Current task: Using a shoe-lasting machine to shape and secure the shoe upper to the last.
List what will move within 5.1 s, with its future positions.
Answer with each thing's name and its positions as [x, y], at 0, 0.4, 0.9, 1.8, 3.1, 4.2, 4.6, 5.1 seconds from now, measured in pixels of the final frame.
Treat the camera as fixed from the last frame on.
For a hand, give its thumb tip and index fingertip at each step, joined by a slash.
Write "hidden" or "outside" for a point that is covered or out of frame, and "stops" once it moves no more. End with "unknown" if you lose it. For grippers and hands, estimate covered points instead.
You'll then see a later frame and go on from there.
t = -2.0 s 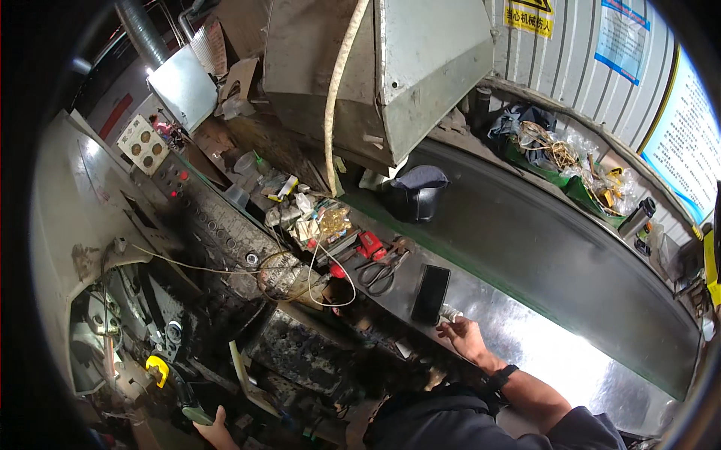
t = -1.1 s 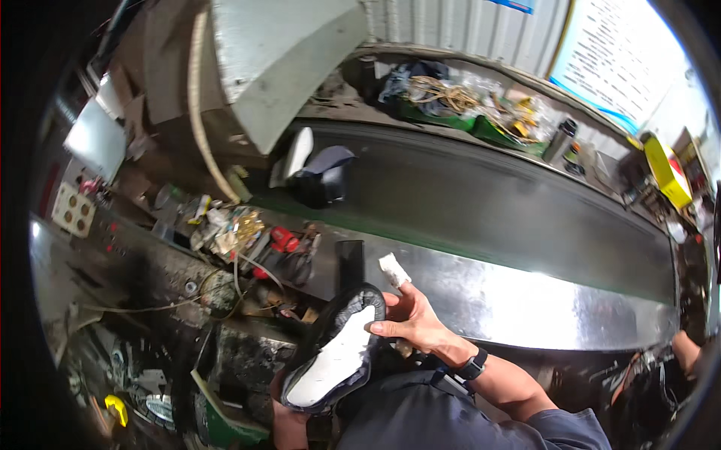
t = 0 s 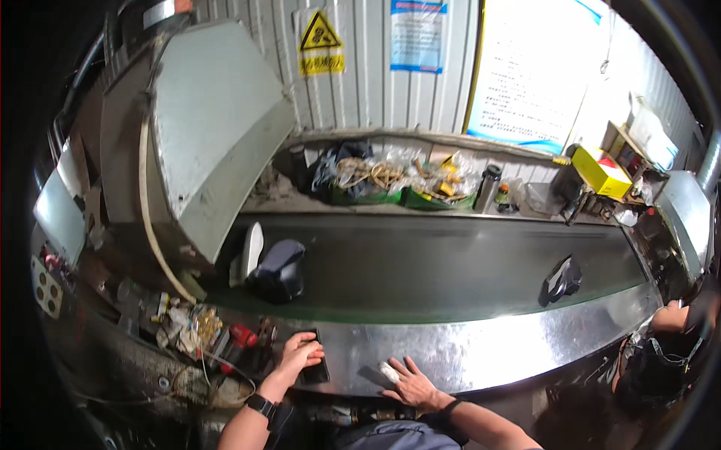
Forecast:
black leather shoe upper: [278, 271] [281, 268] [403, 306] [453, 332] [407, 379] outside outside outside
green shoe last with white insole: [248, 253] [248, 253] [255, 247] [373, 331] [429, 413] outside outside outside
left hand: [316, 344]/[314, 337] [294, 281]/[283, 264] [265, 271]/[241, 252] [389, 382]/[402, 373] [401, 346]/[373, 336] outside unknown
right hand: [385, 393]/[387, 369] [428, 352]/[437, 342] [422, 338]/[442, 337] [491, 356]/[476, 353] [424, 429]/[432, 392] outside outside outside

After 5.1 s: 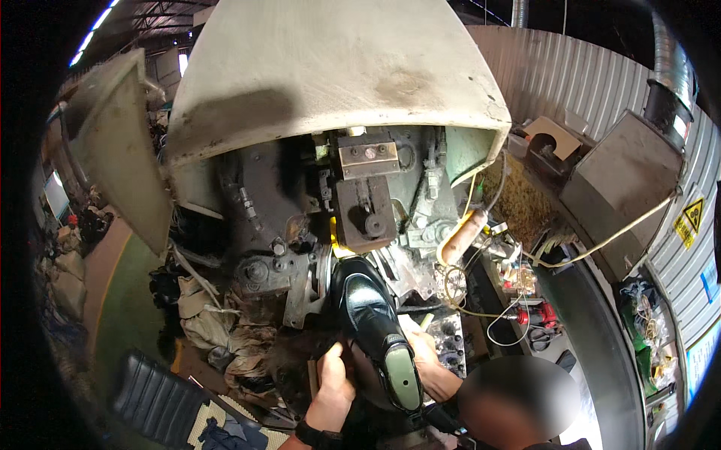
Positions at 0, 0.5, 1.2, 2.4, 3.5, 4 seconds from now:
black leather shoe upper: [370, 315] [372, 326] [373, 335] [388, 322] [364, 329] [382, 341]
green shoe last with white insole: [402, 376] [403, 386] [396, 395] [418, 390] [372, 365] [392, 382]
left hand: [339, 338]/[353, 331] [342, 337]/[351, 334] [342, 337]/[350, 333] [304, 392]/[294, 380] [397, 371]/[359, 340] [334, 340]/[352, 327]
right hand: [397, 327]/[396, 325] [397, 325]/[395, 325] [395, 316]/[387, 316] [505, 349]/[496, 352] [430, 364]/[435, 363] [429, 361]/[436, 362]

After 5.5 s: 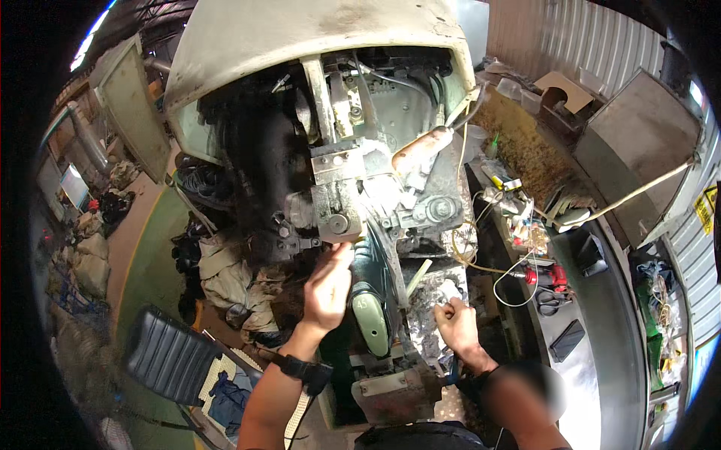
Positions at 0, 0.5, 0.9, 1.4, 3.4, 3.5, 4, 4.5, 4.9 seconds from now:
black leather shoe upper: [371, 279] [371, 279] [367, 276] [345, 333] outside stops
green shoe last with white insole: [371, 322] [371, 322] [374, 316] [385, 386] hidden hidden hidden hidden hidden
black leather shoe upper: [587, 252] [587, 252] [587, 252] [587, 252] [625, 280] [625, 279] [633, 358] [637, 390] [634, 410]
green shoe last with white insole: [572, 219] [572, 219] [572, 219] [572, 219] [572, 219] [572, 219] [572, 219] [574, 245] [620, 336]
left hand: [335, 272]/[344, 254] [340, 291]/[345, 270] [303, 311]/[315, 310] [304, 266]/[335, 266] [586, 314]/[596, 294] [590, 307]/[602, 282] [612, 282]/[611, 274] [564, 260]/[566, 235] [596, 352]/[613, 347]
right hand: [439, 308]/[445, 311] [438, 311]/[447, 316] [360, 336]/[397, 309] [382, 403]/[401, 346] [573, 413]/[560, 411] [572, 412]/[559, 410] [599, 389]/[596, 396] [597, 428]/[591, 430] outside/[587, 443]

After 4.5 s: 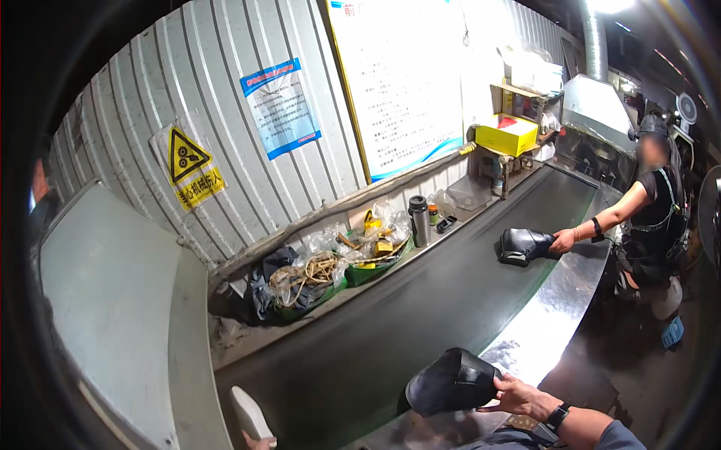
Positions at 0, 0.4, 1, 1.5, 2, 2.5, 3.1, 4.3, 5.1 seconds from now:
black leather shoe upper: [453, 382] [480, 372] [505, 414] [456, 419] [461, 428] outside hidden hidden hidden
green shoe last with white insole: [251, 415] [362, 415] [438, 427] [489, 428] [506, 436] outside hidden hidden hidden
left hand: [273, 434]/[243, 424] [389, 435]/[379, 415] [416, 401]/[438, 397] [399, 394]/[398, 402] [429, 408]/[409, 414] outside unknown
right hand: [493, 383]/[490, 372] [524, 355]/[505, 362] [545, 403]/[541, 386] [493, 449]/[495, 400] [513, 444]/[492, 420] [479, 436]/[465, 414] unknown

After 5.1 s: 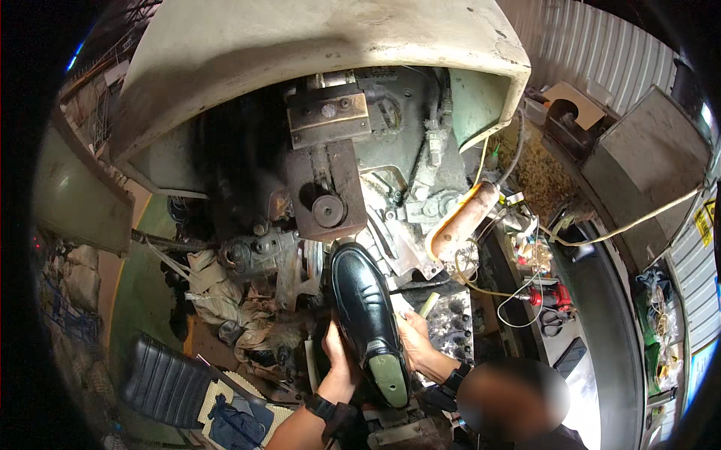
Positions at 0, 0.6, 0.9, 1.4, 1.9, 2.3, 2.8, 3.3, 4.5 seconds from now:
left hand: [334, 314]/[355, 310] [334, 316]/[356, 312] [332, 310]/[354, 306] [332, 309]/[351, 305] [333, 308]/[352, 306] [333, 308]/[357, 306] [283, 342]/[281, 342] [313, 414]/[314, 413] [285, 405]/[281, 402]
right hand: [389, 311]/[384, 307] [398, 313]/[398, 304] [399, 307]/[399, 301] [397, 307]/[394, 305] [396, 301]/[393, 297] [394, 302]/[390, 299] [457, 309]/[467, 304] [456, 335]/[470, 327] [427, 252]/[432, 241]

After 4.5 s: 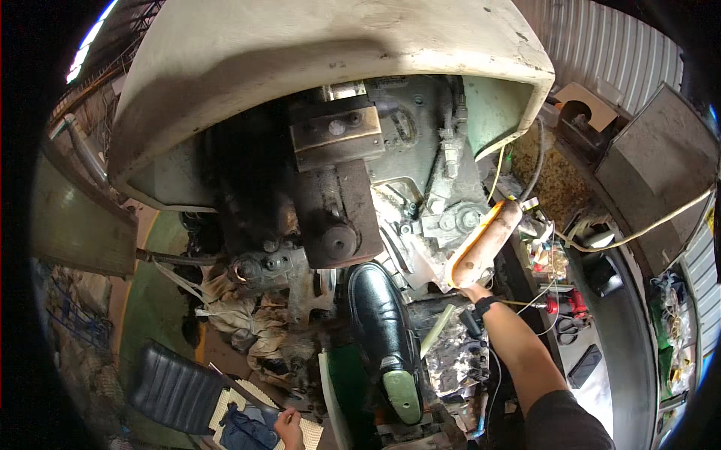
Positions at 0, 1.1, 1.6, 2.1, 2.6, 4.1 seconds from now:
green shoe last with white insole: [402, 396] [402, 396] [395, 371] [393, 369] [392, 367] [397, 376]
left hand: [298, 415]/[293, 412] [344, 362]/[342, 346] [416, 371]/[369, 340] [411, 372]/[365, 339] [412, 370]/[353, 344] [350, 367]/[341, 342]
right hand: [442, 263]/[448, 251] [472, 337]/[474, 335] [449, 367]/[459, 365] [452, 362]/[463, 365] [455, 360]/[463, 363] [459, 356]/[459, 348]

